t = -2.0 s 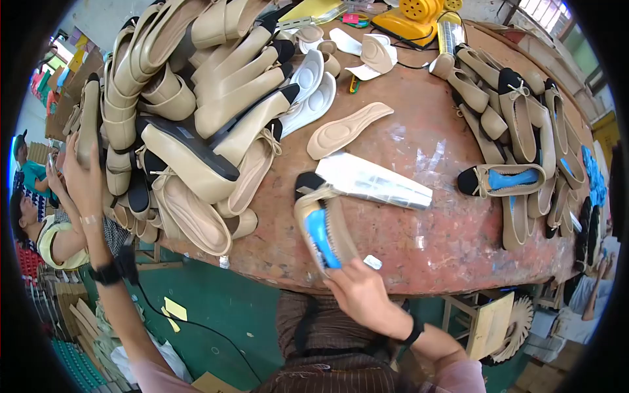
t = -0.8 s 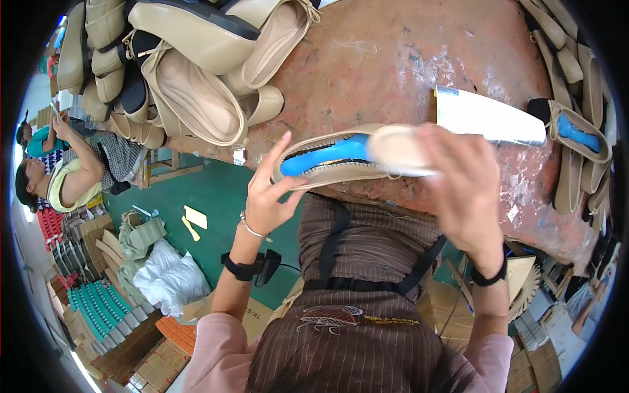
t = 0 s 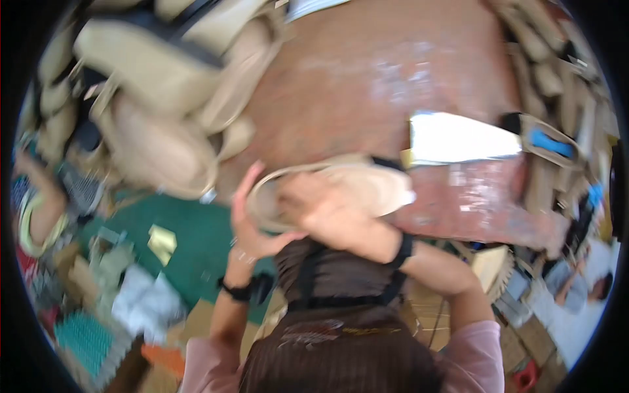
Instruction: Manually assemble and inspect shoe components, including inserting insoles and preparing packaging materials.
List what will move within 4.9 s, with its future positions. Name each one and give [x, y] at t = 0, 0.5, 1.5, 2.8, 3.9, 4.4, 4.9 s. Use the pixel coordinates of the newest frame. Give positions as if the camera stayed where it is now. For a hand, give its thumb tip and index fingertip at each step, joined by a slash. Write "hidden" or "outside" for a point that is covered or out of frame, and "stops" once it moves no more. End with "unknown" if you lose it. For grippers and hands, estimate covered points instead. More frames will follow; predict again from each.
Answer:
beige flat shoe with black toe: [324, 187] [312, 182] [360, 165] [363, 172] [359, 165] [359, 162] [352, 158]
beige padded insole: [349, 192] [320, 180] [354, 181] hidden hidden [358, 173] [353, 166]
silver sticker sheet: [462, 139] [462, 139] [462, 139] [462, 139] [462, 139] [456, 117] [452, 114]
left hand: [307, 231]/[251, 171] [258, 210]/[249, 194] [353, 250]/[345, 229] [356, 253]/[349, 236] [353, 254]/[356, 229] [385, 240]/[363, 221] [365, 219]/[354, 214]
right hand: [301, 225]/[285, 206] [276, 222]/[268, 206] [353, 179]/[351, 149] [351, 175]/[357, 143] [344, 187]/[346, 168] [424, 76]/[428, 68] [420, 79]/[426, 74]

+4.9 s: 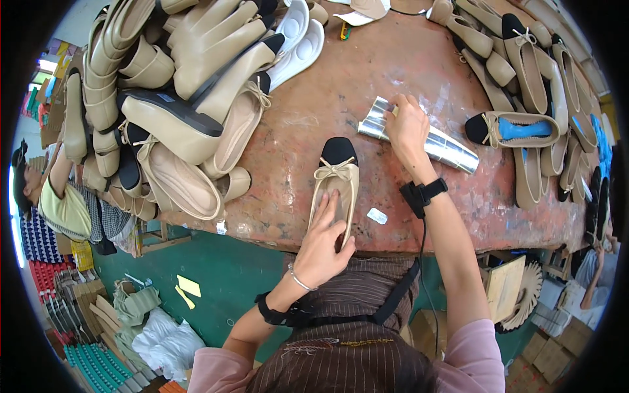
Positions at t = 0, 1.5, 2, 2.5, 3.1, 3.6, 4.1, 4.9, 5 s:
beige flat shoe with black toe: [334, 189] [350, 185] [279, 212] [298, 238] [279, 222] [73, 83] [65, 99] stops
beige padded insole: [334, 195] [353, 190] hidden hidden hidden hidden hidden hidden hidden
silver sticker sheet: [421, 136] [414, 125] [394, 144] [394, 144] [394, 144] [407, 131] [365, 103] stops
small silver sticker: hidden hidden [337, 201] [308, 240] [311, 215] hidden hidden hidden hidden
beige flat shoe with black toe: [513, 129] [513, 129] [513, 129] [513, 129] [513, 129] [513, 129] [513, 129] [344, 210] [331, 206]
left hand: [350, 239]/[341, 236] [366, 232]/[363, 222] [249, 230]/[284, 206] [260, 259]/[300, 229] [246, 252]/[266, 223] [73, 103]/[70, 109] [75, 127]/[55, 116] [366, 233]/[355, 200] [344, 226]/[335, 198]
right hand: [390, 113]/[394, 106] [404, 109]/[408, 91] [339, 199]/[355, 184] [311, 248]/[323, 215] [354, 177]/[381, 164] [443, 175]/[455, 140] [435, 133]/[447, 111] [340, 228]/[353, 208] [349, 180]/[350, 164]

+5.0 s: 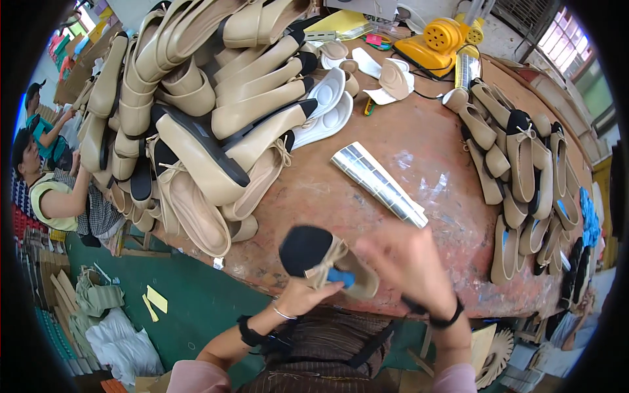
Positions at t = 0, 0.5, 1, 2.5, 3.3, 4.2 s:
beige flat shoe with black toe: [327, 262] [318, 262] [335, 226] [328, 271] [318, 277] [330, 284]
beige insole with white underside: [327, 92] [322, 91] hidden [481, 233] [333, 277] [321, 276]
left hand: [342, 284]/[339, 259] [313, 263]/[295, 231] [320, 271]/[313, 238] [289, 291]/[291, 287] [302, 307]/[256, 260] [297, 312]/[283, 258]
right hand: [362, 251]/[364, 239] [323, 137]/[322, 118] [308, 108]/[308, 95] [507, 208]/[485, 184] [303, 298]/[295, 283] [295, 302]/[280, 285]

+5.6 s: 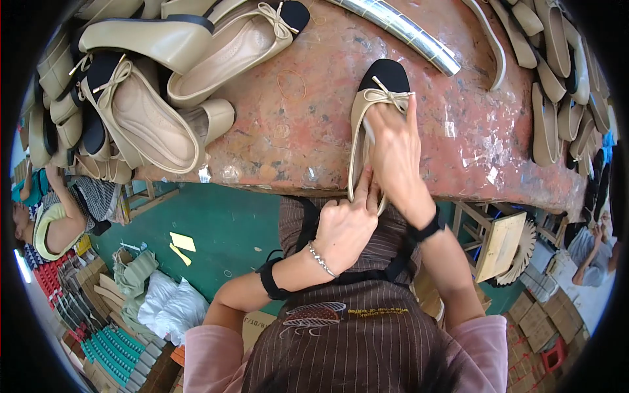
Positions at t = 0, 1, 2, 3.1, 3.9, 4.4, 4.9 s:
beige flat shoe with black toe: [376, 133] [380, 133] [292, 104] [285, 102] stops
beige insole with white underside: [369, 147] hidden [289, 111] [279, 113] stops
beige insole with white underside: [491, 44] [491, 44] [491, 44] hidden [518, 56] [465, 87] [393, 152]
beige flat shoe with black toe: hidden hidden [495, 124] hidden hidden [364, 142] [367, 153]
left hand: [367, 214]/[361, 194] [362, 214]/[365, 190] [287, 173]/[288, 151] [406, 182]/[413, 161] [368, 170]/[369, 149] [330, 174]/[324, 152] [352, 200]/[270, 148]
right hand: [382, 140]/[369, 107] [379, 127]/[385, 104] [493, 129]/[499, 107] [451, 54]/[450, 44] outside [483, 111]/[481, 84] [351, 183]/[339, 169]

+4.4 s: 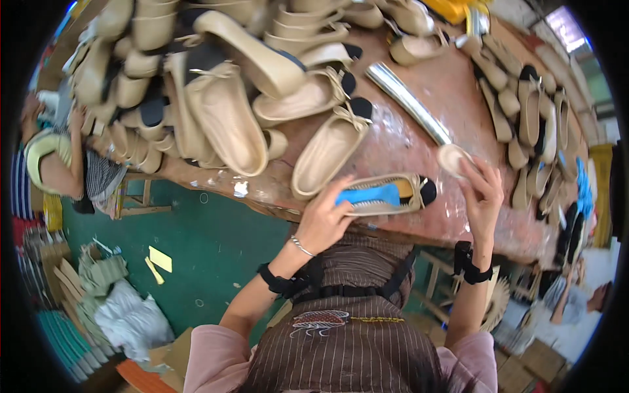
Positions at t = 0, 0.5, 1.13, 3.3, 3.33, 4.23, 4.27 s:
beige insole with white underside: [456, 162] [407, 201] [399, 203] hidden hidden [393, 185] [391, 186]
beige flat shoe with black toe: [383, 195] [384, 203] [393, 209] [394, 183] [398, 186] [393, 184] [389, 182]
left hand: [353, 216]/[355, 198] [366, 238]/[325, 184] [369, 235]/[364, 192] [378, 242]/[372, 242] [377, 243]/[370, 243] [372, 242]/[379, 228] [369, 239]/[375, 226]
right hand: [466, 178]/[467, 160] [370, 223]/[363, 211] [352, 214]/[344, 198] [395, 194]/[406, 171] [396, 191]/[406, 169] [400, 189]/[393, 178] [414, 174]/[407, 162]

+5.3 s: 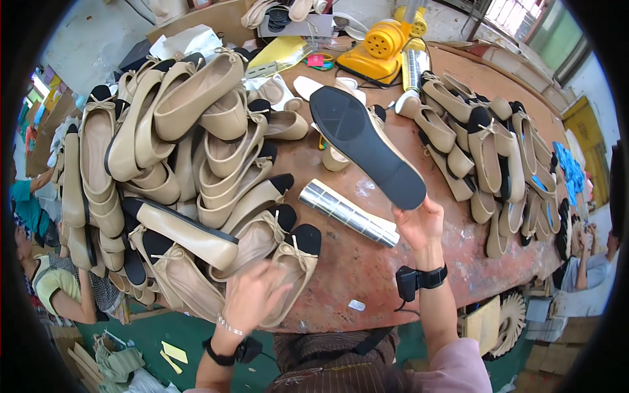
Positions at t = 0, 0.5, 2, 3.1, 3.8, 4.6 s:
beige flat shoe with black toe: [369, 147] [439, 178] [122, 60] [139, 76] stops
beige flat shoe with black toe: [337, 155] [359, 144] [125, 130] [104, 154] hidden hidden
bunch of white and beige insoles: hidden [331, 101] [331, 101] [326, 102] [362, 113] [362, 113]
beige insole with white underside: hidden [269, 92] [269, 92] [269, 92] [275, 77] [550, 249]
left hand: [293, 286]/[284, 274] [350, 179]/[350, 169] [189, 9]/[190, 11] [180, 159]/[185, 114] [176, 183]/[183, 130] [423, 191]/[433, 157]
right hand: [427, 192]/[411, 176] [431, 229]/[435, 213] [364, 211]/[363, 188] [323, 126]/[319, 126] [287, 81]/[284, 72] [582, 229]/[574, 207]

